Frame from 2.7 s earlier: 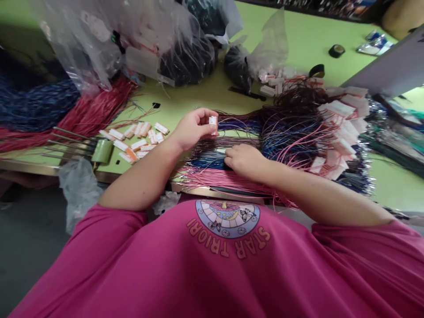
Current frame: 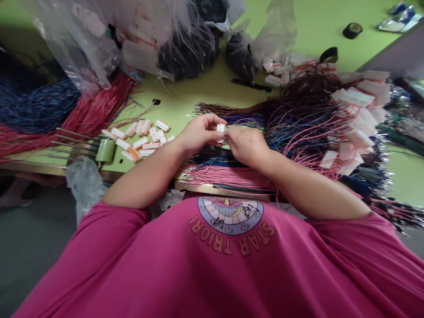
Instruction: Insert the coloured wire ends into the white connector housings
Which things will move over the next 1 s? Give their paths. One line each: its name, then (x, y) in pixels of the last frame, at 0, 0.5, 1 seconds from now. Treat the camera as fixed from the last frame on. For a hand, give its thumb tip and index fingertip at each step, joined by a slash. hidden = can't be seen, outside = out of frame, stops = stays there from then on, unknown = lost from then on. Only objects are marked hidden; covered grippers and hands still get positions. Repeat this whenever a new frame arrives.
white and orange connector housing: (221, 132) (214, 120) (215, 123)
thin pink wire with metal terminal: (227, 133) (237, 119) (238, 120)
left hand: (225, 137)/(223, 125) (216, 125)/(218, 114) (218, 126)/(219, 115)
right hand: (230, 136)/(228, 137) (231, 190)/(231, 193) (228, 184)/(222, 183)

